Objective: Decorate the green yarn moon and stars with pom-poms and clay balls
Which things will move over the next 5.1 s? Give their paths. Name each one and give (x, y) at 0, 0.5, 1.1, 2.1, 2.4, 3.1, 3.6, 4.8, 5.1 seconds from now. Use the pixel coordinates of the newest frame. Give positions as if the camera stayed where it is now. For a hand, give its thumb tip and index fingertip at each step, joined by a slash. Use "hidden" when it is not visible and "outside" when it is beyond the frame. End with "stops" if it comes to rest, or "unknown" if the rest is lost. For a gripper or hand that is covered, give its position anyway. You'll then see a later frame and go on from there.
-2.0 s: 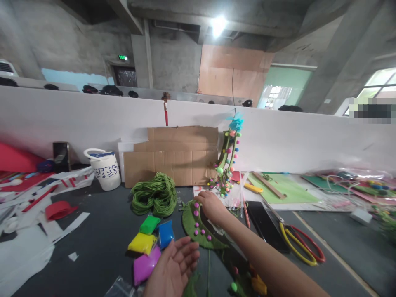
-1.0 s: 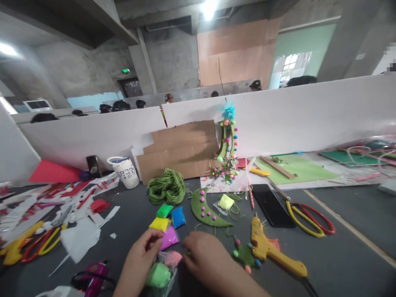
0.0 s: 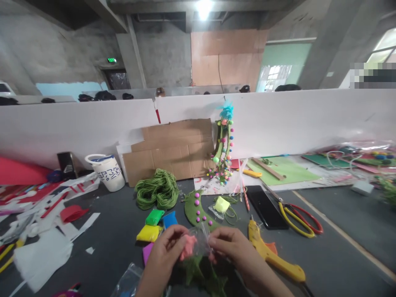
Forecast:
pink clay lump: (187, 246) (190, 244) (193, 241) (199, 236) (201, 235) (199, 237) (199, 233) (203, 244) (201, 245)
small clear plastic clay bag: (196, 243) (197, 247) (200, 241) (203, 244) (203, 245) (202, 247) (199, 244) (199, 255) (197, 251)
left hand: (188, 236)/(186, 235) (198, 248)/(195, 266) (189, 239)/(187, 242) (191, 267)/(196, 280) (194, 257)/(193, 273) (193, 245)/(194, 255) (191, 235)/(192, 237) (194, 239)/(189, 246) (193, 239)/(185, 238)
right hand: (207, 239)/(211, 249) (197, 261)/(208, 263) (213, 245)/(198, 242) (206, 260)/(205, 271) (209, 234)/(210, 236) (208, 234)/(211, 242) (213, 241)/(208, 244) (206, 242)/(206, 243) (204, 247)/(202, 242)

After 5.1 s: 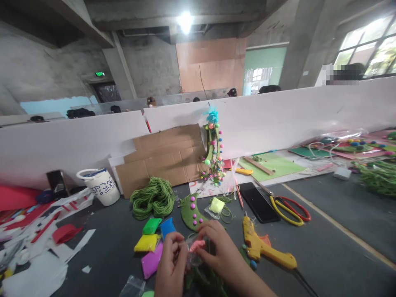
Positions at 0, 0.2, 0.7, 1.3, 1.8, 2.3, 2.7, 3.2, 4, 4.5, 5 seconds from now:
pink clay lump: (197, 246) (200, 239) (196, 247) (198, 248) (199, 245) (211, 226) (212, 226) (214, 228) (211, 230) (209, 229) (212, 223)
small clear plastic clay bag: (192, 252) (194, 249) (191, 252) (188, 256) (189, 255) (196, 260) (195, 250) (199, 260) (200, 265) (196, 261) (192, 251)
left hand: (188, 242)/(182, 242) (187, 242)/(184, 249) (191, 245)/(189, 246) (184, 239)/(179, 237) (189, 241)/(181, 238) (196, 244)/(189, 245) (196, 249)/(186, 237) (199, 259)/(193, 242) (201, 254)/(198, 243) (196, 254)/(193, 242) (191, 243)/(184, 236)
right hand: (200, 248)/(198, 243) (203, 237)/(204, 237) (200, 250)/(197, 249) (202, 251)/(202, 252) (199, 245)/(201, 247) (203, 230)/(206, 225) (204, 244)/(206, 221) (206, 240)/(209, 224) (202, 247)/(205, 228) (200, 246)/(203, 228) (209, 226)/(206, 220)

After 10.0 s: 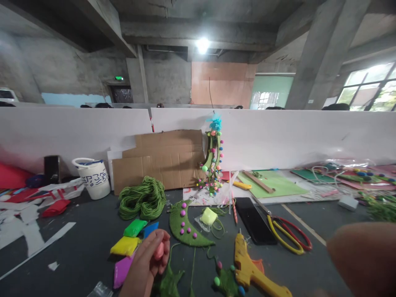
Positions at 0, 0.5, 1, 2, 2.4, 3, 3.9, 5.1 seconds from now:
pink clay lump: hidden hidden hidden (174, 261) (176, 265) (174, 264) (164, 239) (153, 229)

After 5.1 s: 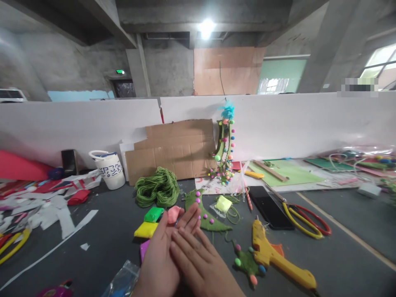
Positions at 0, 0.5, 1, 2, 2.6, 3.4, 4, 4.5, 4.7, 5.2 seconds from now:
left hand: (170, 211)/(190, 204) (172, 214)/(188, 205) (170, 215)/(185, 208) (169, 212)/(188, 208) (171, 216)/(189, 210) (170, 211)/(185, 205) (179, 217)/(199, 206) (181, 216)/(192, 205) (183, 217)/(192, 206) (174, 215)/(187, 209)
right hand: (178, 278)/(168, 254) outside/(176, 245) (169, 296)/(168, 248) outside/(167, 251) outside/(170, 251) outside/(166, 259) (184, 291)/(180, 240) (182, 286)/(180, 243) (184, 285)/(183, 233) outside/(173, 246)

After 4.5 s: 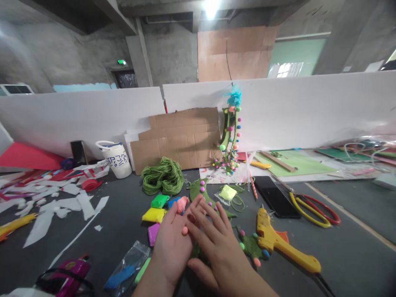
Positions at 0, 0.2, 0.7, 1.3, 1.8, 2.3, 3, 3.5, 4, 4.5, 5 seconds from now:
pink clay lump: (182, 205) (183, 205) (183, 204) (183, 204) (183, 204) (177, 202) (190, 209) (178, 204) (178, 205) (183, 207) (184, 222)
small pink clay ball: (185, 231) (185, 229) hidden hidden hidden (176, 237) (192, 233) (210, 195) (208, 194) hidden hidden
left hand: (185, 202)/(196, 192) (187, 203)/(196, 193) (179, 202)/(191, 197) (181, 205)/(201, 198) (183, 203)/(193, 193) (184, 197)/(202, 188) (192, 208)/(197, 201) (178, 203)/(186, 197) (178, 203)/(184, 197) (186, 208)/(187, 203) (190, 208)/(190, 207)
right hand: (187, 264)/(184, 226) (189, 264)/(187, 217) (179, 285)/(178, 229) (180, 260)/(177, 230) (184, 253)/(175, 234) (182, 249)/(174, 237) (194, 232)/(194, 234) (212, 194)/(210, 195) (212, 194)/(206, 194) (207, 197)/(207, 196) (200, 202)/(197, 201)

